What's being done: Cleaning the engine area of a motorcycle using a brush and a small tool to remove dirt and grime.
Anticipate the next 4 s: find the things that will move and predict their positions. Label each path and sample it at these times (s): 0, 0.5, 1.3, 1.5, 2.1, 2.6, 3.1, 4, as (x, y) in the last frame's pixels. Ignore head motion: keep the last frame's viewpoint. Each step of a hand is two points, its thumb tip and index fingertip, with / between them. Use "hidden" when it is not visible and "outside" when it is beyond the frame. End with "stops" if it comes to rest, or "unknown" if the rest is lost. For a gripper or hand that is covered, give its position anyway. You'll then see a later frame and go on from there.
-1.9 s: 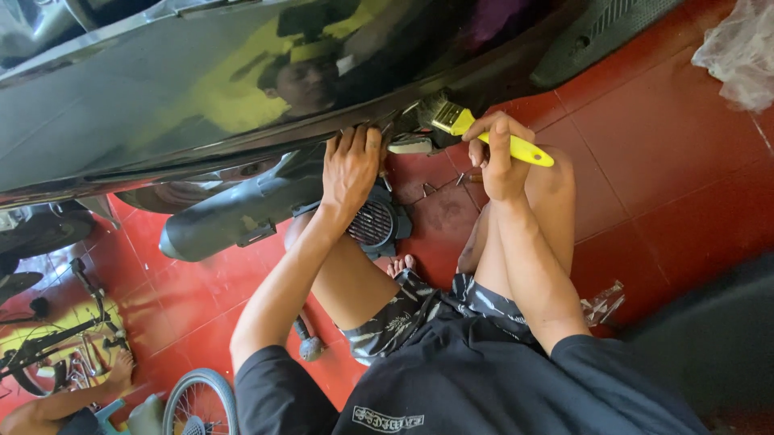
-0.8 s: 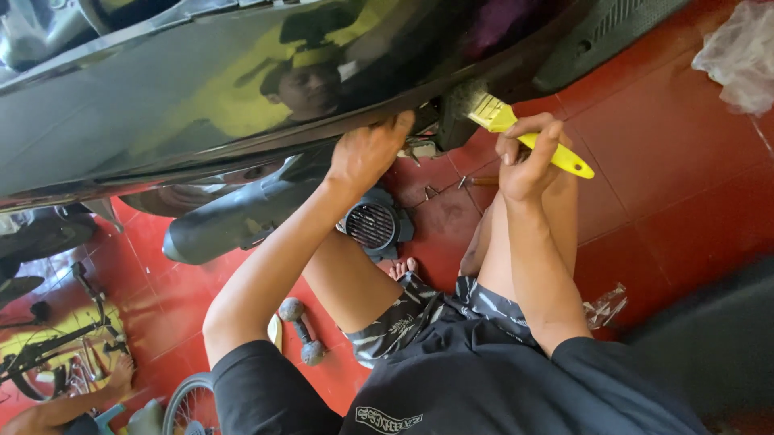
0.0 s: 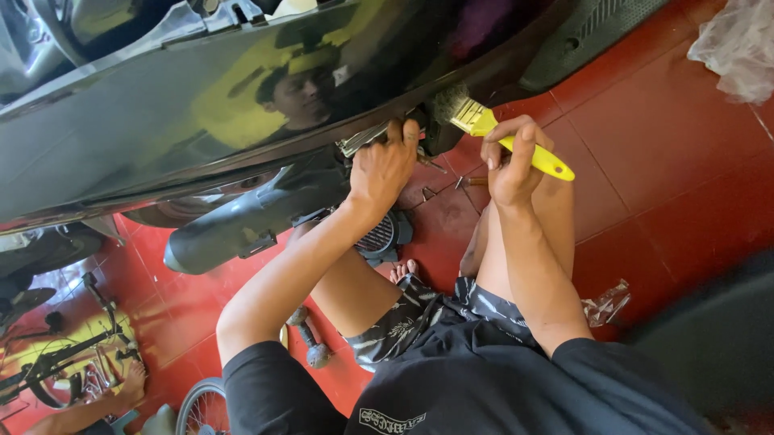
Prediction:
thin metal scraping tool: (423, 161) (425, 170) (441, 160) (429, 154) (415, 160) stops
left hand: (402, 140)/(403, 128) (415, 140)/(406, 146) (417, 131)/(419, 136) (409, 135)/(405, 124) (399, 137)/(395, 131) (397, 136)/(394, 127) stops

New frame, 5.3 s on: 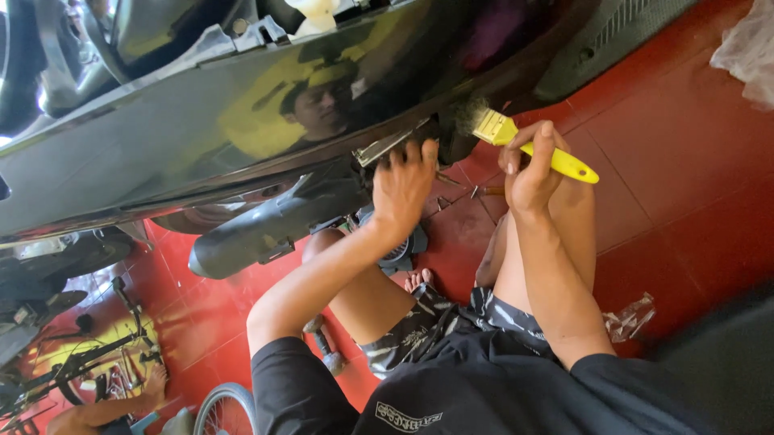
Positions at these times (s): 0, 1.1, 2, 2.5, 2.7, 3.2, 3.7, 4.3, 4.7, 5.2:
yellow-handled paintbrush: (527, 144) (525, 145) (518, 148) (439, 159) (441, 150) (446, 143) (452, 144) (463, 114) (480, 119) (484, 124)
thin metal scraping tool: (441, 176) hidden (466, 163) (327, 263) (301, 275) (359, 249) (317, 234) (353, 178) (372, 169) (378, 171)
left hand: (428, 149)/(421, 155) (431, 146)/(426, 131) (440, 169)/(431, 148) (333, 253)/(313, 223) (305, 266)/(310, 262) (361, 265)/(369, 265) (321, 223)/(329, 217) (359, 173)/(359, 160) (372, 168)/(376, 159) (379, 165)/(396, 159)
right hand: (551, 126)/(511, 147) (547, 128)/(509, 150) (541, 132)/(503, 152) (429, 146)/(434, 140) (427, 140)/(432, 140) (432, 142)/(439, 137) (434, 146)/(438, 139) (446, 111)/(445, 108) (471, 111)/(462, 111) (472, 113)/(465, 113)

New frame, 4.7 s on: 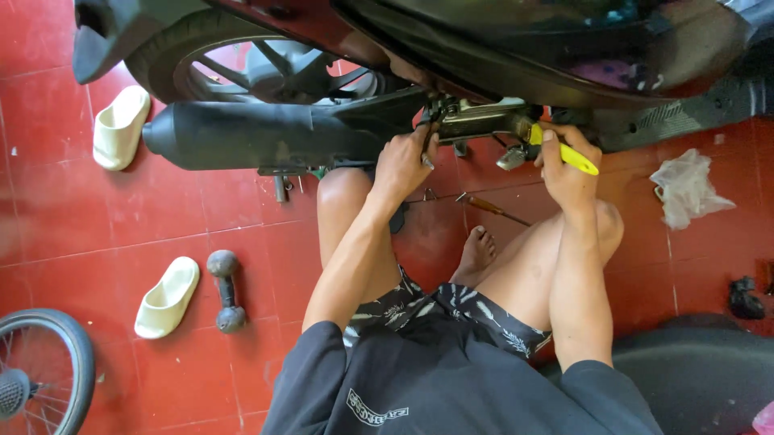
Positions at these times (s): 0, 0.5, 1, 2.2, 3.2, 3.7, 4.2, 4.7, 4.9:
thin metal scraping tool: (427, 141) (430, 146) (437, 154) (412, 143) (410, 134) (407, 127) (410, 120) (410, 120) (404, 118)
left hand: (434, 140)/(430, 135) (442, 141)/(449, 144) (451, 152)/(453, 156) (436, 132)/(434, 157) (428, 133)/(427, 153) (426, 132)/(423, 148) (431, 125)/(427, 142) stops

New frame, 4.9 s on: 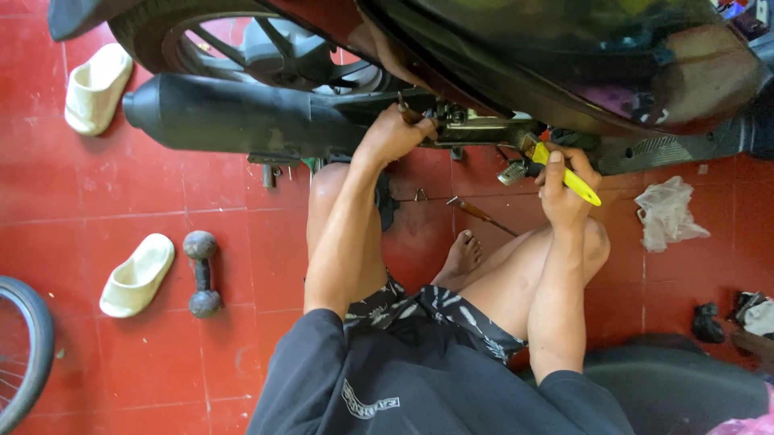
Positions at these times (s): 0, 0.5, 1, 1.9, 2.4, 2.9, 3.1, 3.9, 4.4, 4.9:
thin metal scraping tool: (410, 114) (413, 115) (416, 119) (410, 120) (408, 130) (421, 136) (421, 139) (432, 166) (445, 168) (444, 176)
left hand: (434, 122)/(427, 139) (435, 121)/(432, 137) (436, 126)/(433, 142) (432, 126)/(431, 144) (427, 137)/(421, 150) (438, 135)/(438, 154) (440, 136)/(443, 153) (442, 149)/(436, 142) (448, 146)/(436, 145) (446, 156)/(437, 143)

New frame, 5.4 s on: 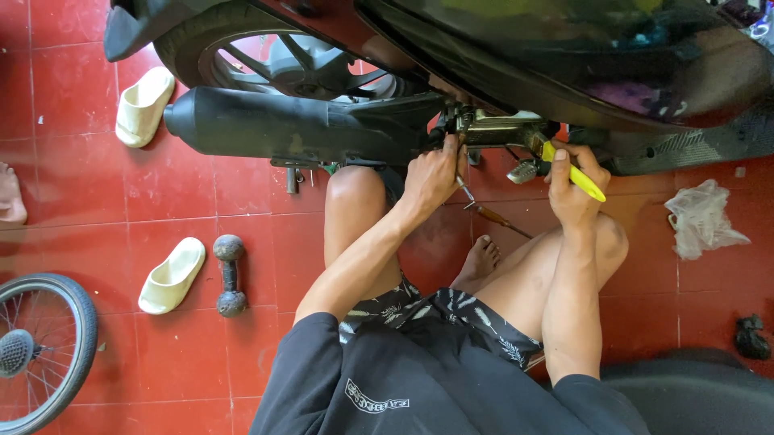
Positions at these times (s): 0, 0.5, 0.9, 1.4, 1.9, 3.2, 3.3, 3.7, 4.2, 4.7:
thin metal scraping tool: (458, 175) (454, 174) (450, 175) (442, 181) (423, 146) (437, 147) (434, 145) (456, 154) (458, 155) (443, 168)
left hand: (463, 154)/(452, 147) (461, 153)/(450, 149) (459, 153)/(448, 151) (443, 177)/(435, 164) (447, 140)/(449, 161) (451, 145)/(458, 153) (448, 140)/(456, 150) (465, 151)/(469, 151) (467, 147)/(477, 154) (466, 148)/(479, 157)

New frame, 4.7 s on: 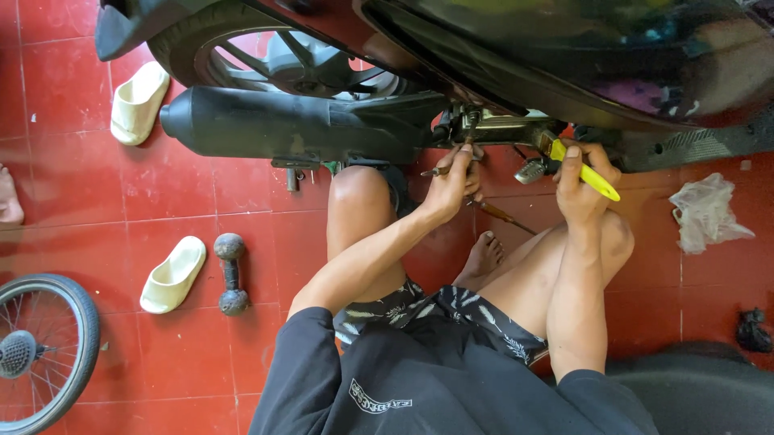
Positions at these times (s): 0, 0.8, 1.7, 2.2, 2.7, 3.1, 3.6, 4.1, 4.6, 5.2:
yellow-handled paintbrush: (576, 166) (572, 164) (575, 168) (575, 167) (574, 165) (574, 165) (482, 185) (475, 166) (494, 150) (505, 160)
thin metal scraping tool: (447, 167) (459, 158) (467, 160) (466, 159) (469, 161) (466, 158) (426, 139) (428, 127) (427, 129) (433, 137)
left hand: (470, 147)/(484, 156) (471, 144)/(481, 154) (476, 157)/(480, 166) (470, 156)/(469, 156) (476, 156)/(470, 157) (472, 157)/(467, 158) (433, 138)/(439, 146) (429, 124)/(439, 130) (432, 131)/(442, 136) (440, 138)/(444, 133)
right hand: (574, 150)/(561, 148) (571, 148)/(560, 143) (577, 153)/(565, 153) (575, 152)/(561, 149) (573, 148)/(559, 147) (574, 150)/(562, 149) (475, 164)/(476, 148) (462, 156)/(463, 136) (479, 139)/(479, 127) (490, 149)/(492, 145)

